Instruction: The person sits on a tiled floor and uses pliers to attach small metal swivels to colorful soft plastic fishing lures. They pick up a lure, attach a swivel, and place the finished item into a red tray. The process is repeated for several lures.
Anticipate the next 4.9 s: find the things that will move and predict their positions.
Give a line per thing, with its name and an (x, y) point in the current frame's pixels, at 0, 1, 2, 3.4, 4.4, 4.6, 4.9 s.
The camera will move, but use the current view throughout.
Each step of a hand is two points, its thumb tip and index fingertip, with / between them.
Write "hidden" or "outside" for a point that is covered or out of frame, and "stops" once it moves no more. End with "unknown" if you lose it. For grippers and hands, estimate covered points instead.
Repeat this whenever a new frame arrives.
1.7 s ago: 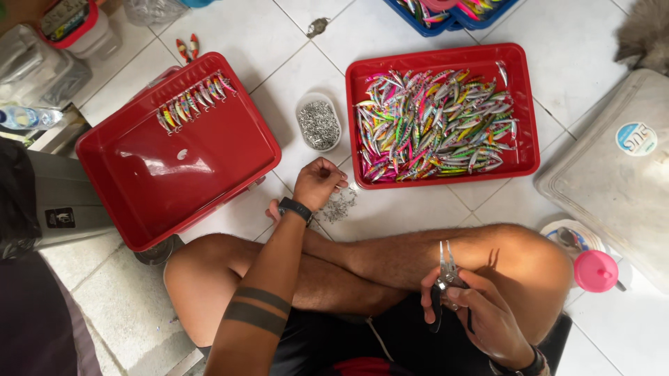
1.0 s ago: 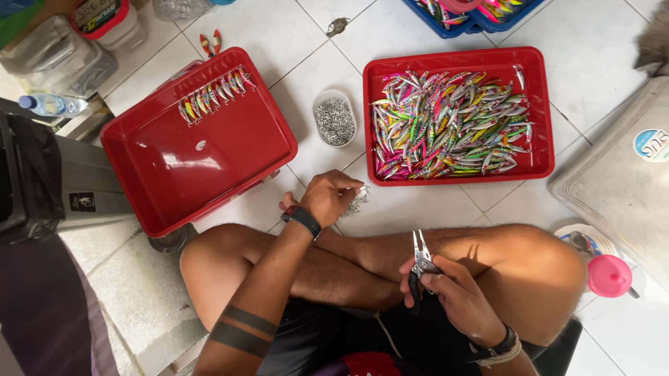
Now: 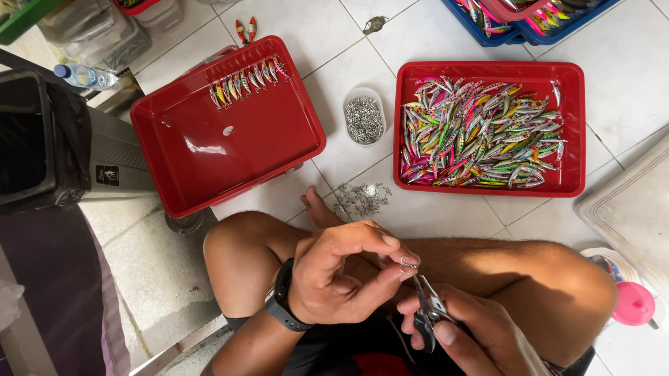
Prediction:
metal pliers with black handles: (432, 308) (442, 308) (489, 266) (402, 255) (404, 271) (410, 279) (419, 290)
rainbow-striped fishing lure: hidden hidden hidden (372, 232) (377, 248) (380, 259) (386, 269)
small metal hook with ring: (408, 264) (410, 274) (479, 227) (393, 219) (390, 240) (394, 249) (394, 255)
left hand: (408, 270)/(387, 243) (398, 299)/(418, 287) (402, 129)/(412, 123) (376, 237)/(366, 229) (382, 252)/(370, 250) (382, 262)/(375, 259) (382, 268)/(377, 267)
right hand: (439, 325)/(406, 312) (447, 322)/(427, 324) (488, 272)/(463, 281) (403, 267)/(386, 286) (406, 284)/(389, 274) (410, 288)/(397, 279) (423, 296)/(411, 278)

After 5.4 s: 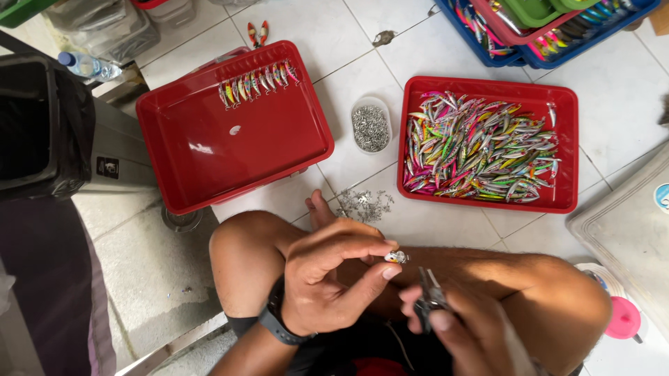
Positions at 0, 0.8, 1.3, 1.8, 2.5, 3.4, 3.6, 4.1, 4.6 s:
metal pliers with black handles: (433, 300) (435, 320) (429, 324) (417, 312) (408, 311) (400, 293) (397, 288) (392, 280) (394, 270)
rainbow-striped fishing lure: (395, 257) (393, 288) (390, 305) (383, 291) (357, 270) (352, 258) (341, 256) (343, 250) (338, 246)
small metal hook with ring: (406, 257) hidden hidden hidden hidden (361, 267) (353, 253) (352, 246) (348, 238)
left hand: (396, 266)/(393, 249) (382, 282)/(395, 273) (380, 302)/(392, 287) (373, 295)/(377, 273) (342, 296)/(362, 288) (336, 280)/(357, 268) (339, 262)/(343, 249) (338, 253)/(345, 241) (333, 249)/(339, 239)
right hand: (442, 318)/(406, 294) (433, 328)/(435, 371) (439, 328)/(435, 366) (421, 328)/(413, 325) (408, 317)/(402, 358) (399, 296)/(396, 339) (396, 294)/(382, 323) (395, 281)/(385, 312) (398, 275)/(383, 301)

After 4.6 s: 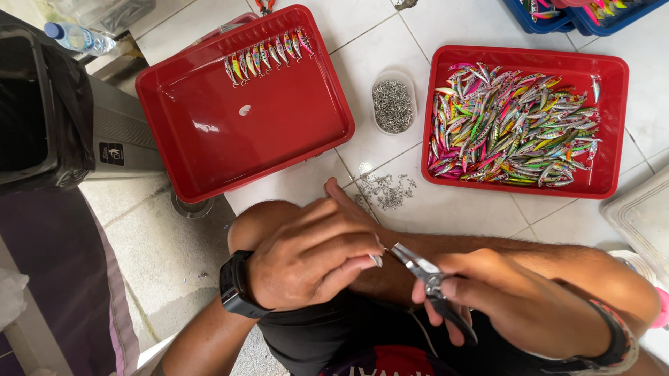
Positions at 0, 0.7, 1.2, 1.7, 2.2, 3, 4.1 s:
metal pliers with black handles: (430, 277) (405, 180) (403, 177) (483, 204) (541, 264) (569, 286) (614, 317)
rainbow-striped fishing lure: (375, 258) (328, 210) (316, 195) (379, 220) (428, 308) (448, 320) (455, 343)
small metal hook with ring: (386, 249) hidden hidden hidden (411, 309) (428, 320) (434, 340)
small metal hook with ring: hidden hidden hidden (445, 215) (479, 273) (506, 304) (514, 311)
left hand: (369, 262)/(375, 250) (314, 201)/(331, 186) (314, 204)/(312, 189) (392, 237)/(396, 231) (466, 279)/(469, 280) (497, 307)/(496, 317) (499, 319)/(503, 307)
right hand: (436, 283)/(417, 308) (409, 186)/(412, 183) (400, 180)/(414, 190) (456, 217)/(442, 205) (490, 276)/(486, 263) (515, 300)/(506, 284) (534, 310)/(554, 277)

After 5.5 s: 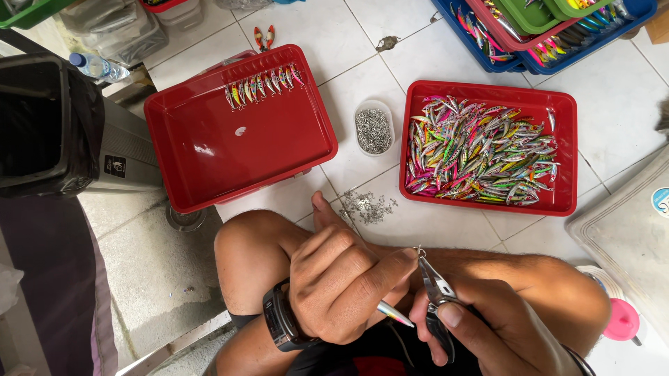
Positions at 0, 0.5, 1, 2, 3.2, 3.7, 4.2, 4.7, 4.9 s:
metal pliers with black handles: (440, 292) (442, 286) (447, 278) (442, 279) (429, 302) (430, 295) (449, 281) stops
rainbow-striped fishing lure: (391, 312) (380, 293) (407, 254) (401, 257) (320, 255) (340, 262) (383, 243) (409, 251) (406, 251)
small metal hook with ring: (420, 252) (416, 250) (431, 242) (423, 247) (403, 264) (411, 263) (429, 245) (428, 243) (424, 242)
left hand: (401, 277)/(408, 255) (404, 260)/(403, 244) (403, 260)/(409, 244) (395, 264)/(398, 256) (388, 263)/(328, 263) (399, 258)/(354, 266) (386, 247)/(387, 242) (409, 255)/(409, 245) (405, 256)/(406, 246)
right hand: (438, 303)/(425, 332) (439, 302)/(418, 320) (440, 292)/(422, 296) (437, 296)/(421, 294) (437, 316)/(413, 341) (429, 307)/(407, 280) (449, 296)/(424, 305) (446, 290)/(435, 294) (443, 286)/(433, 285)

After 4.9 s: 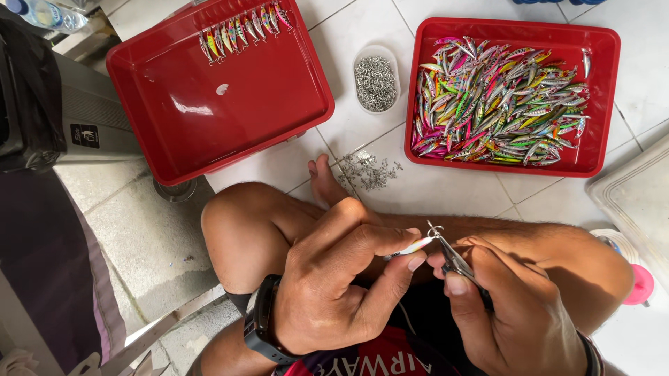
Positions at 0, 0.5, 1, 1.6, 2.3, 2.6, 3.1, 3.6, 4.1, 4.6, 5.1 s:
metal pliers with black handles: (458, 266) (448, 250) (450, 273) (444, 278) (424, 269) (401, 254) (367, 219) (355, 194) (395, 201) (411, 203) (413, 201)
rainbow-striped fishing lure: (413, 247) (413, 227) (381, 233) (380, 245) (355, 235) (338, 227) (273, 171) (204, 109) (200, 87) (197, 63) (210, 54)
small metal hook with ring: (434, 229) (423, 212) (407, 239) (400, 253) (380, 240) (357, 233) (324, 191) (222, 118) hidden hidden hidden
left hand: (411, 253)/(413, 240) (404, 243)/(409, 220) (364, 243)/(388, 232) (362, 263)/(385, 251) (336, 246)/(361, 236) (323, 228)/(337, 220) (285, 187)/(304, 186) (204, 114)/(213, 111) (204, 92)/(189, 86) (197, 67)/(191, 59) (197, 59)/(198, 52)
right hand: (455, 277)/(442, 272) (443, 258)/(447, 252) (449, 288)/(430, 281) (442, 291)/(443, 297) (425, 279)/(436, 309) (400, 267)/(395, 276) (364, 224)/(368, 258) (359, 199)/(345, 216) (395, 206)/(381, 217) (410, 211)/(394, 216) (411, 207)/(396, 215)

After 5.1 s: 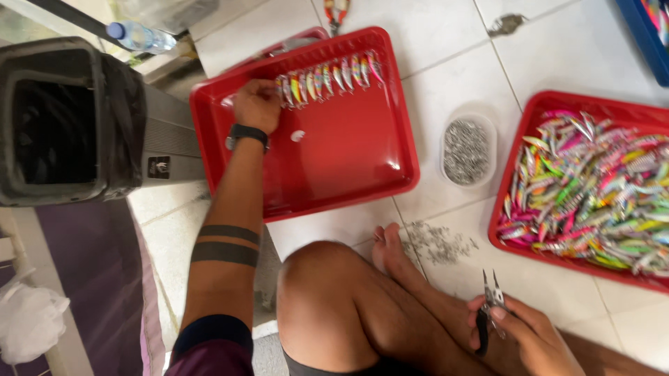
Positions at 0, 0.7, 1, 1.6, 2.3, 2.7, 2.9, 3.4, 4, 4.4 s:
metal pliers with black handles: (493, 301) outside outside outside outside outside outside outside outside outside
small metal hook with ring: hidden hidden hidden (530, 339) outside outside outside outside outside outside
left hand: (272, 93)/(275, 86) (429, 221)/(441, 224) (429, 219)/(434, 218) (530, 340)/(535, 326) outside outside outside outside outside outside
right hand: (492, 310)/(469, 310) outside outside outside outside outside outside outside outside outside

